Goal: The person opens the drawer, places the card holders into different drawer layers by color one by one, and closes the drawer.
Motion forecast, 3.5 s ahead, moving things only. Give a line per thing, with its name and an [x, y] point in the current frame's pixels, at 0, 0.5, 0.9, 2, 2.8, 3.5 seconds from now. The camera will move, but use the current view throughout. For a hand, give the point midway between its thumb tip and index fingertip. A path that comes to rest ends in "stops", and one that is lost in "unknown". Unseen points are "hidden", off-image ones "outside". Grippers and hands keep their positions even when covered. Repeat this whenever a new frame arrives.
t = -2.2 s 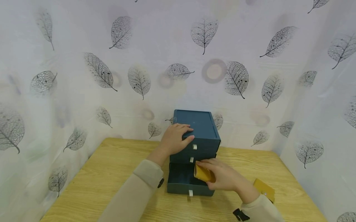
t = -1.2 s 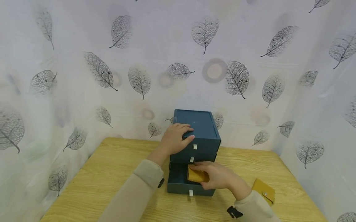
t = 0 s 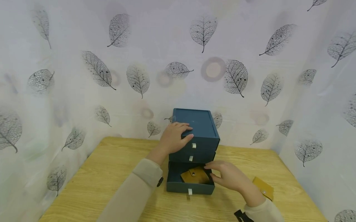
right hand: [207, 172] [216, 173] [224, 173] [239, 177] [248, 180] [255, 180]

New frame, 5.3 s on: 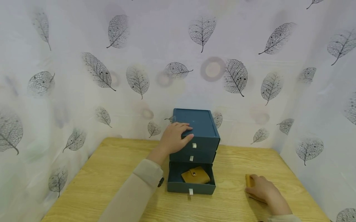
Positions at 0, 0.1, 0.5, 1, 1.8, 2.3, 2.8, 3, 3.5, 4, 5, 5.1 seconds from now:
yellow card holder: hidden hidden [250, 186] [250, 187] [249, 186] [248, 184] [248, 179] [247, 175] [245, 170] [242, 164] [229, 157] [227, 157]

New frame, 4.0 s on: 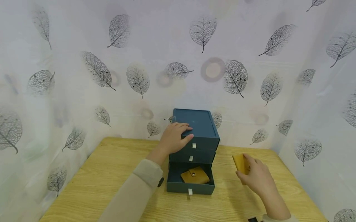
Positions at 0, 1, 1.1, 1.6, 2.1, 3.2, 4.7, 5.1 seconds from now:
yellow card holder: [241, 165] [228, 158] [227, 158] [220, 160] [212, 164] [205, 172] [195, 176] [195, 176]
right hand: [240, 163] [226, 158] [224, 158] [217, 161] [209, 165] [202, 174] [195, 173] [196, 174]

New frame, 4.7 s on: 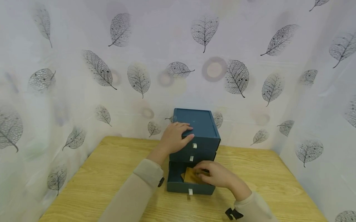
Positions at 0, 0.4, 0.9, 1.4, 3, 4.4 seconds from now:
right hand: [196, 173] [196, 174] [197, 177] [196, 183] [193, 200] [190, 194]

